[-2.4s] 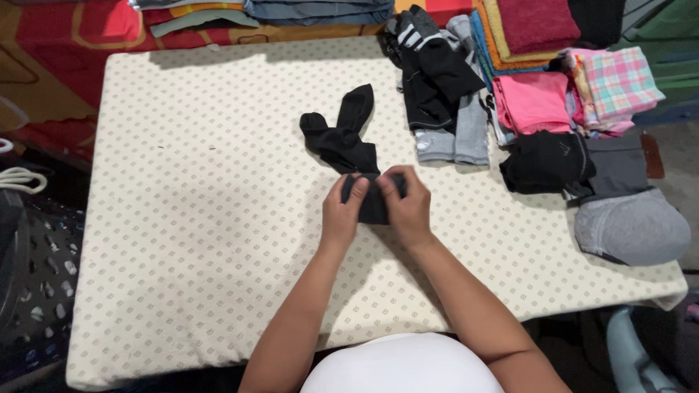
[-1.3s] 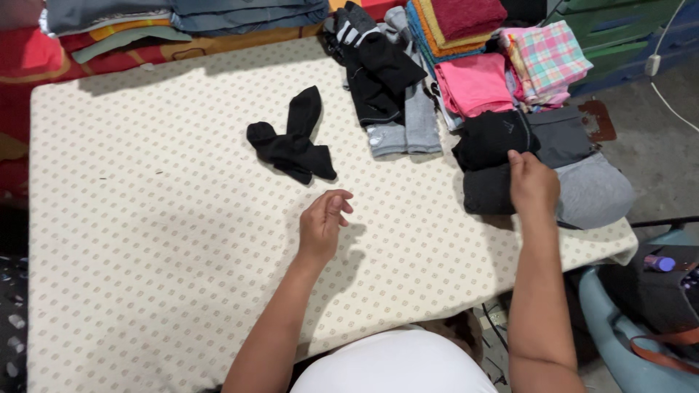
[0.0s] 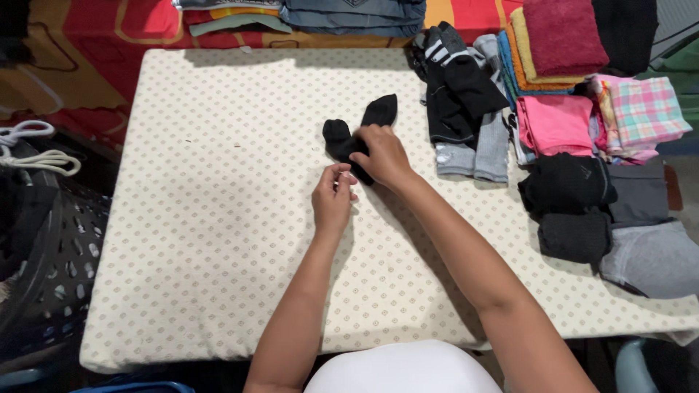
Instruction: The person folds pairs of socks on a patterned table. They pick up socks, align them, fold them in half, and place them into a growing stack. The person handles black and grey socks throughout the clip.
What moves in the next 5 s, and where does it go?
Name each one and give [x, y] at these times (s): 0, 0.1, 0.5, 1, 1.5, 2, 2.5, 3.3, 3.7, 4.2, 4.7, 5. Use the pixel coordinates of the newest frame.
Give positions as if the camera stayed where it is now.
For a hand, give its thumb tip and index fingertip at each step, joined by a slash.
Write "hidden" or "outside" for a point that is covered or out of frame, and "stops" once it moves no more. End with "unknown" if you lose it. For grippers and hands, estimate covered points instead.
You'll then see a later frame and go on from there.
plain black sock: [476, 87] [476, 87] [463, 76] [499, 82] [500, 94] stops
black sock with white stripes: [449, 109] [449, 109] [449, 109] [449, 109] [450, 90] [442, 96] [390, 146] [392, 153] [388, 161] [392, 169] [393, 170] [386, 179]
left hand: [346, 172]/[351, 168] [349, 175]/[352, 169] [357, 177]/[358, 172] [358, 178]/[360, 174] [360, 178]/[362, 175] [381, 182]/[379, 174] [385, 182]/[382, 172] [382, 209]/[385, 169] [373, 191]/[369, 168] [377, 201]/[373, 159] [392, 197]/[381, 167] [378, 197]/[375, 166]
right hand: [354, 155]/[359, 138] [350, 159]/[355, 146] [446, 104]/[466, 71] [505, 98]/[517, 78] [436, 134]/[446, 123] [440, 126]/[446, 122] [393, 186]/[400, 181] [397, 209]/[397, 169] [388, 197]/[394, 169] [400, 197]/[401, 171] [394, 190]/[403, 169] [394, 195]/[401, 159]

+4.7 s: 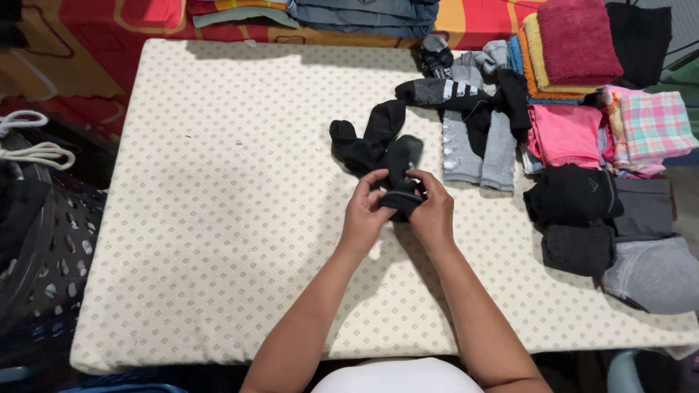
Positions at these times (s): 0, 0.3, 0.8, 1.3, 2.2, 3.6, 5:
black sock with white stripes: [402, 177] [395, 185] [406, 208] [387, 193] [386, 197] [408, 221] [403, 189]
left hand: [398, 203]/[387, 171] [384, 202]/[381, 170] [405, 234]/[412, 187] [370, 192]/[356, 164] [373, 187]/[361, 166] [396, 254]/[413, 220] [344, 178]/[335, 149]
right hand: [399, 195]/[411, 174] [400, 201]/[409, 164] [421, 191]/[419, 160] [387, 207]/[391, 175] [388, 210]/[393, 174] [381, 188]/[372, 191] [478, 167]/[494, 155]

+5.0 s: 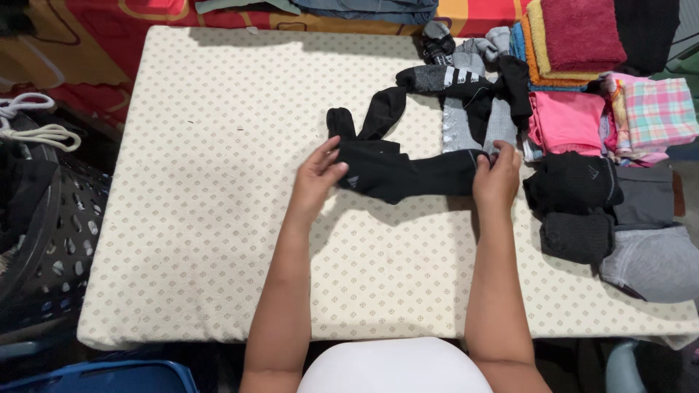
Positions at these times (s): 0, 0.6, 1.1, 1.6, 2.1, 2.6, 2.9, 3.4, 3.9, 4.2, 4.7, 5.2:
black sock with white stripes: [406, 176] [379, 177] [391, 175] [397, 193] [434, 235] [425, 238] [416, 214] [419, 212] [404, 217] [416, 210] [398, 221] [395, 215]
left hand: [347, 163]/[338, 134] [311, 149]/[315, 135] [359, 172]/[355, 153] [385, 191]/[378, 161] [426, 227]/[427, 189] [374, 221]/[372, 211] [377, 181]/[381, 165] [411, 247]/[425, 202] [364, 187]/[352, 177] [370, 195]/[352, 188] [357, 177]/[353, 163] [446, 261]/[455, 219]
right hand: [482, 153]/[498, 140] [428, 190]/[429, 171] [437, 165]/[440, 161] [447, 169]/[448, 171] [450, 215]/[452, 207] [502, 198]/[500, 186] [478, 177]/[482, 161] [475, 171]/[475, 177] [455, 184]/[469, 181] [397, 253]/[396, 240] [422, 232]/[422, 222] [472, 198]/[476, 190]

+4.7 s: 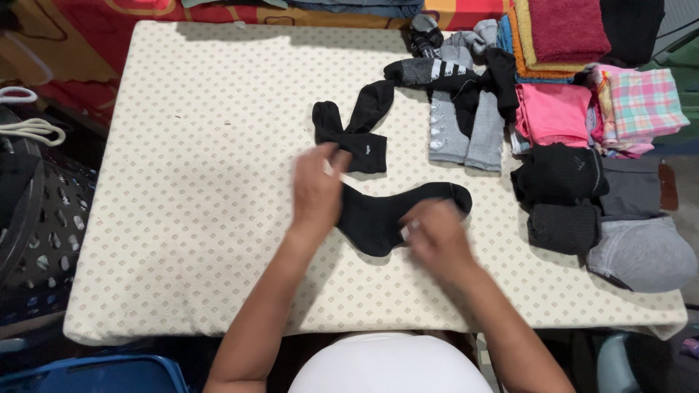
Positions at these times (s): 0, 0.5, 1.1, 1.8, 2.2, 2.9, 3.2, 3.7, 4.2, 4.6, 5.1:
black sock with white stripes: [388, 218] [390, 212] [412, 215] [396, 222] stops
black sock with white stripes: [448, 76] [448, 76] [449, 68] [484, 35] [413, 127] [430, 119] [421, 148] [419, 148] [417, 152] [424, 151] [403, 168]
left hand: [345, 175]/[341, 161] [435, 258]/[444, 216] [426, 189]/[435, 180] [426, 178]/[413, 143] [390, 152]/[394, 140] [395, 163]/[405, 161] [388, 174]/[393, 147] [411, 189]/[420, 151] [394, 171]/[384, 135] [406, 180]/[409, 155] [392, 164]/[373, 132]
right hand: [410, 229]/[410, 219] [461, 195]/[465, 187] [440, 89]/[448, 59] outside/[502, 8] [449, 78]/[444, 78] [408, 166]/[410, 165] [434, 161]/[435, 156] [425, 168]/[430, 142] [411, 174]/[417, 151] [426, 164]/[437, 132] [406, 179]/[417, 149]

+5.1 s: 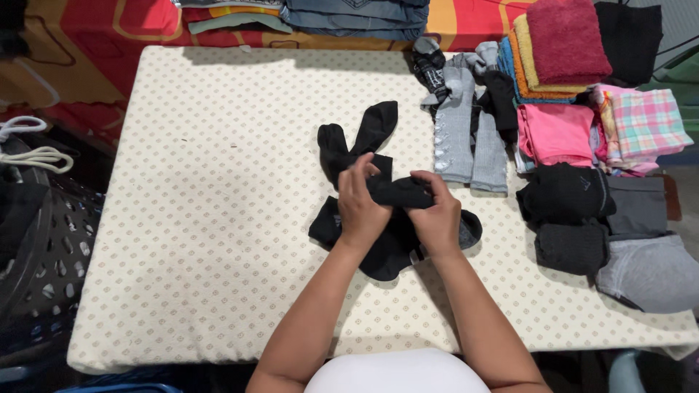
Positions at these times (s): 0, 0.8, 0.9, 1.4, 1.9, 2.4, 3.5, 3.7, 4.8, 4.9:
black sock with white stripes: [400, 192] [393, 200] [394, 195] [413, 195] [396, 188] [409, 192] [418, 204] [414, 195] [414, 181] [415, 185]
left hand: [389, 185]/[369, 155] [379, 189]/[370, 154] [378, 189]/[365, 151] [417, 208]/[410, 172] [377, 186]/[370, 152] [414, 206]/[413, 176] [407, 238]/[420, 211] [409, 230]/[418, 207] [333, 156]/[322, 147] [327, 156]/[313, 144]
right hand: [403, 200]/[413, 169] [401, 224]/[405, 162] [402, 224]/[404, 164] [425, 185]/[433, 155] [399, 210]/[405, 168] [424, 192]/[427, 154] [426, 179]/[411, 178] [450, 169]/[428, 169] [512, 154]/[505, 161] [510, 154]/[502, 162]

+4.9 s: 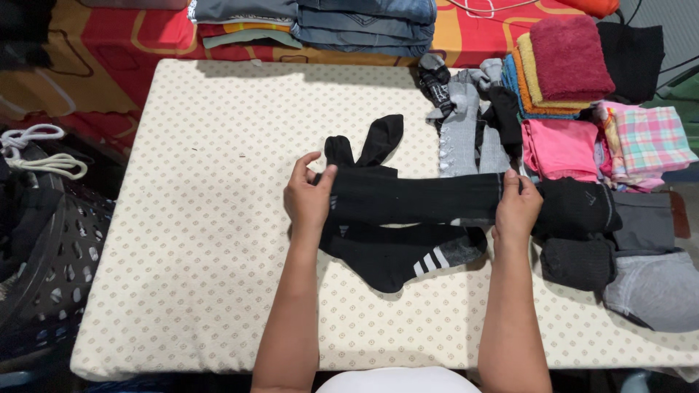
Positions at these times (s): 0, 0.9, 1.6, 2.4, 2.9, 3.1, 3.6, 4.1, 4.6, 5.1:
black sock with white stripes: [395, 253] [395, 253] [395, 253] [395, 253] [395, 253] [395, 253] [395, 253] [395, 253] [383, 278] [392, 274]
black sock with white stripes: [417, 199] [395, 201] [395, 211] [404, 239] [404, 234] [403, 231] [403, 246] stops
left hand: [331, 169]/[319, 158] [337, 175]/[335, 154] [383, 199]/[373, 194] [347, 211]/[357, 194] [374, 222]/[392, 208] [372, 221]/[390, 207] [384, 225]/[394, 211] [343, 235]/[328, 217] [336, 225]/[326, 213] [403, 246]/[416, 230]
right hand: [510, 170]/[503, 179] [405, 205]/[409, 197] [424, 214]/[428, 204] [466, 226]/[475, 210] [396, 238]/[394, 233] [390, 239]/[390, 230] [410, 305]/[410, 293] [408, 284]/[396, 268] [393, 287]/[385, 269] [457, 225]/[472, 229]

